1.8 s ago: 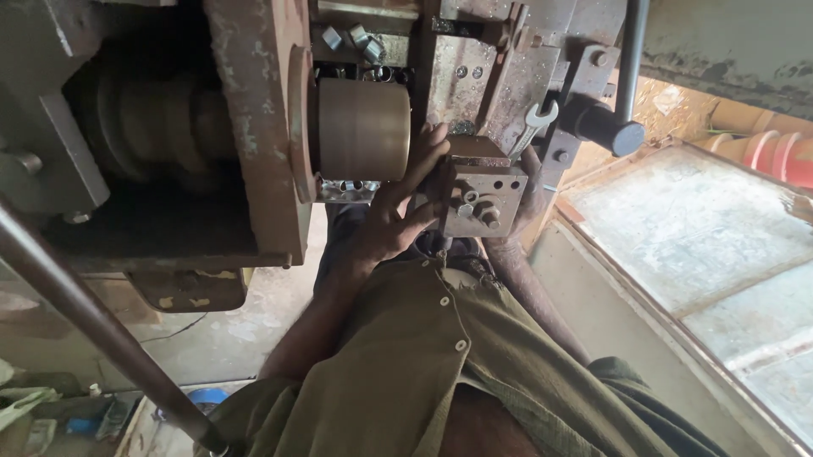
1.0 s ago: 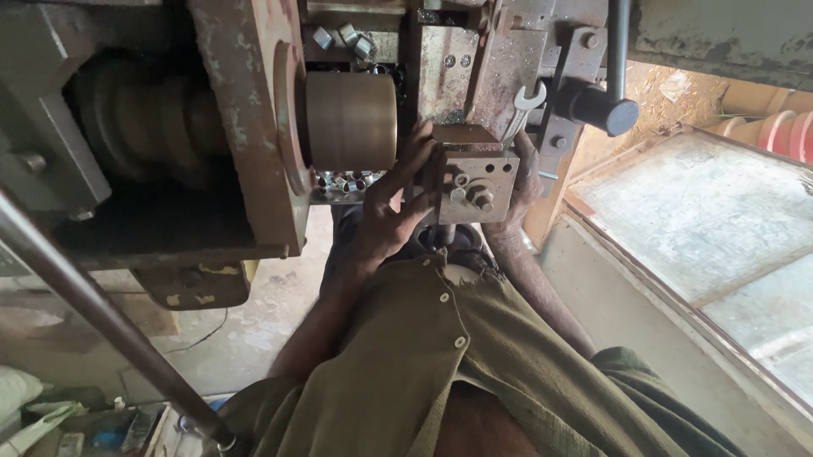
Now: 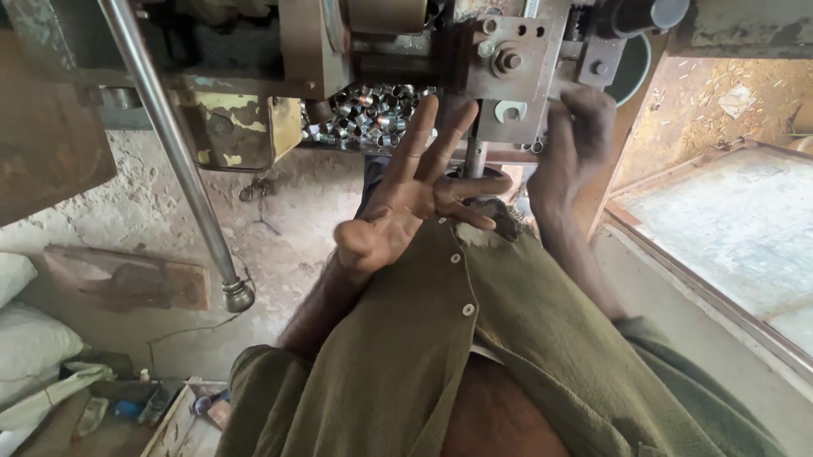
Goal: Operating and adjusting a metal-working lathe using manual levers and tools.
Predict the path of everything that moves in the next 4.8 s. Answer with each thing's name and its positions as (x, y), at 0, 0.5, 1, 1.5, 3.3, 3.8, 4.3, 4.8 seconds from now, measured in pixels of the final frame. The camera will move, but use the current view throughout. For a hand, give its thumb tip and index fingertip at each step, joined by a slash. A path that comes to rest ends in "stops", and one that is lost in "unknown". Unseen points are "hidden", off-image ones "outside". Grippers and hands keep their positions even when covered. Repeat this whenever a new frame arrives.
left hand: (353, 233)/(428, 100) (439, 344)/(472, 147) (405, 300)/(464, 122) (433, 255)/(455, 110) (410, 218)/(388, 159) (400, 190)/(391, 159) (404, 175)/(401, 148) (404, 168)/(402, 142)
right hand: (557, 108)/(560, 99) (489, 245)/(489, 186) (477, 224)/(483, 208) (537, 191)/(545, 183) (513, 99)/(542, 70) (502, 115)/(543, 66) (506, 120)/(528, 76) (515, 113)/(524, 81)

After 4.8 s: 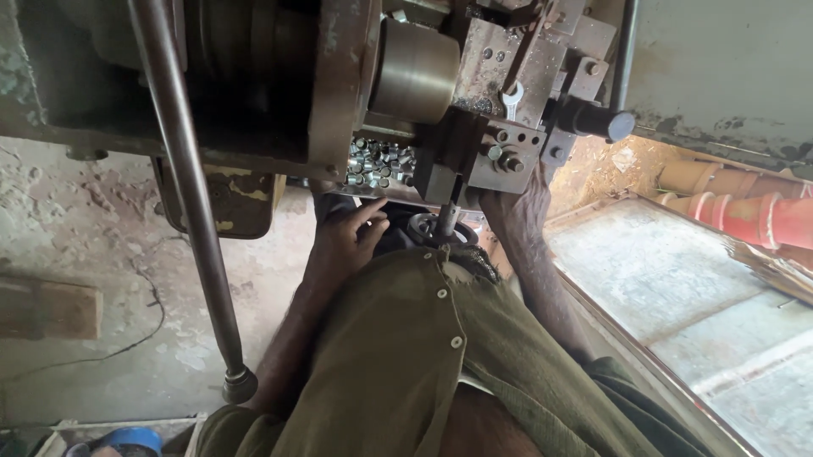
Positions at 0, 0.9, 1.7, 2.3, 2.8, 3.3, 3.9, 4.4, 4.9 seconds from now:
long polished steel lever: (188, 171) (188, 171) (188, 171) (230, 144) (247, 169) (247, 158) (374, 152) (340, 179) (157, 150)
dark feed lever with round hub: (628, 32) (628, 32) (628, 32) (681, 53) (712, 65) (656, 203) (651, 249) (664, 250) (667, 280)
silver open-end wrench: (511, 108) (587, 183) hidden hidden hidden hidden hidden hidden hidden
square tool post on cross slide: (507, 157) (507, 157) (507, 157) (507, 157) (507, 157) (515, 168) (595, 185) (589, 188) (589, 188)
left hand: (385, 223)/(383, 196) (375, 222)/(375, 196) (220, 282)/(233, 271) (284, 291)/(203, 289) (292, 287)/(239, 281) (292, 320)/(257, 290) (383, 309)/(362, 263) (370, 326)/(323, 285) (116, 362)/outside
right hand: (488, 179)/(499, 154) (541, 210)/(585, 198) (536, 203)/(542, 188) unknown

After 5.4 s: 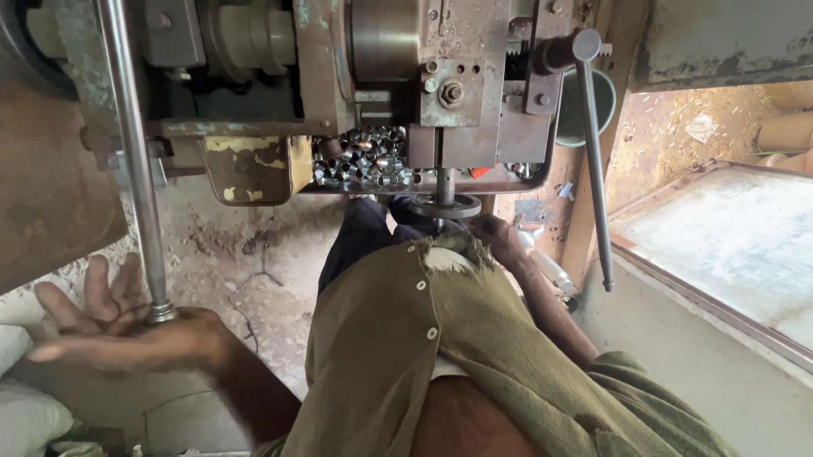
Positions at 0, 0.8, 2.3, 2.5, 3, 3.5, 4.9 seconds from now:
long polished steel lever: (133, 140) (165, 127) (128, 132) (132, 136) stops
round metal handwheel: (446, 206) (483, 216) (487, 221) stops
square tool post on cross slide: (451, 93) (516, 111) (528, 104) (522, 120) (532, 104) (548, 98) (549, 99)
left hand: (113, 355)/(55, 294) (67, 351)/(91, 303) (4, 405)/outside (13, 391)/outside outside (21, 383)/outside (58, 344)/(6, 327)
right hand: (474, 229)/(476, 223) (460, 229)/(455, 218) (491, 249)/(488, 248) (487, 238)/(478, 232) (508, 238)/(498, 237) (467, 243)/(465, 227) (531, 230)/(511, 238)

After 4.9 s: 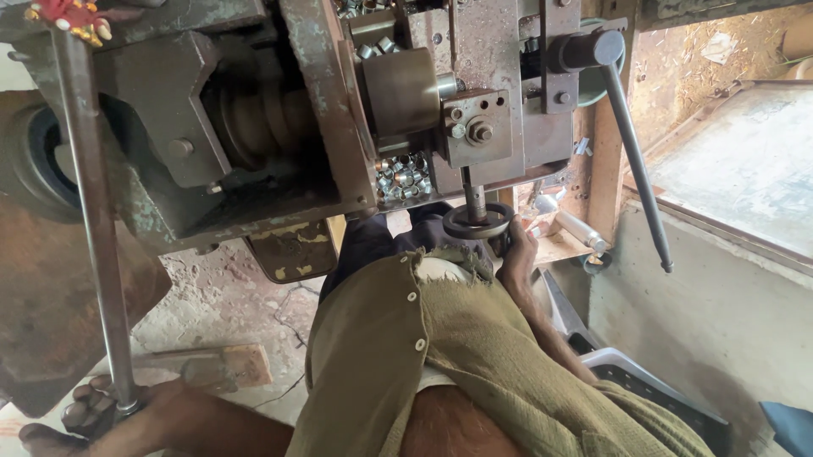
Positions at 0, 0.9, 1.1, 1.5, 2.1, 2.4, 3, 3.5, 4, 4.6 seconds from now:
long polished steel lever: (98, 222) (98, 218) (99, 218) (102, 209) (118, 209) (95, 206) (95, 216) (87, 222) (85, 219) (87, 214)
left hand: (73, 433)/(27, 424) outside/(25, 416) outside/(29, 420) (48, 451)/(36, 406) (102, 393)/(78, 405) (36, 443)/(22, 411) (62, 437)/(37, 416) outside/(32, 412) outside/(15, 417) (40, 451)/(46, 405)
right hand: (519, 217)/(500, 229) (523, 208)/(525, 215) (522, 210)/(516, 222) (460, 222)/(455, 218) (472, 221)/(457, 222) (450, 240)/(445, 220) (460, 237)/(452, 228) (519, 213)/(489, 234) (529, 210)/(500, 236) (523, 207)/(503, 230)

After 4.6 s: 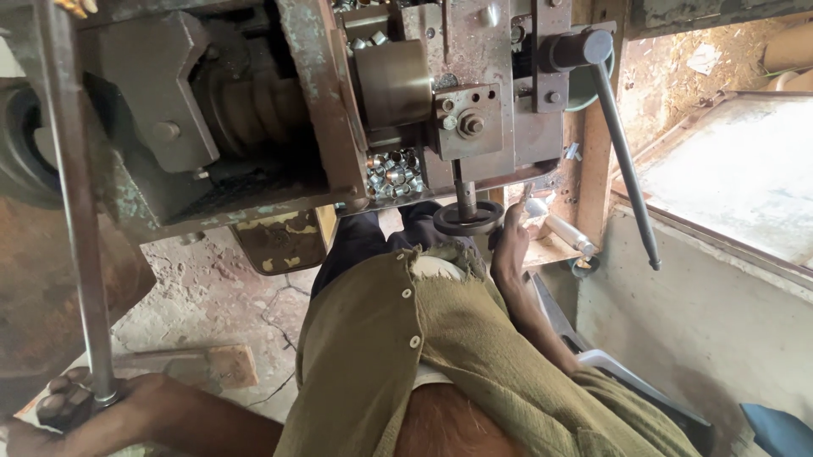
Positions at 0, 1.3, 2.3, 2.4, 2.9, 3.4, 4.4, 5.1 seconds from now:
left hand: (24, 449)/(31, 401) outside/(50, 408) outside/(34, 411) outside/(17, 413) (24, 447)/(25, 400) (37, 443)/(13, 406) (45, 431)/(4, 421) (33, 454)/(24, 415)
right hand: (520, 210)/(500, 232) (474, 233)/(474, 217) (525, 209)/(499, 236) (526, 208)/(500, 237) (529, 205)/(501, 234) (458, 236)/(448, 217) (477, 234)/(480, 217) (524, 218)/(492, 230)

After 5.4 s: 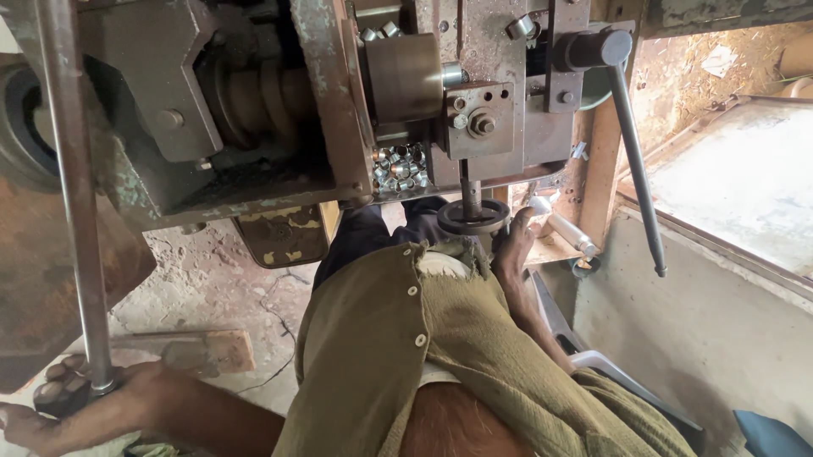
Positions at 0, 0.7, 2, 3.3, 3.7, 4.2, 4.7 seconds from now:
long polished steel lever: (79, 193) (79, 192) (86, 181) (80, 191) (85, 188) (90, 182) (96, 185)
left hand: (3, 425)/(10, 396) (18, 428)/(19, 391) (13, 426)/outside (21, 420)/(15, 385) (22, 409)/(33, 376) (25, 412)/(18, 374) (19, 417)/(7, 386)
right hand: (533, 212)/(504, 232) (535, 202)/(509, 221) (458, 224)/(456, 209) (533, 203)/(509, 227) (536, 199)/(499, 220) (483, 213)/(474, 212) (468, 219)/(454, 213)

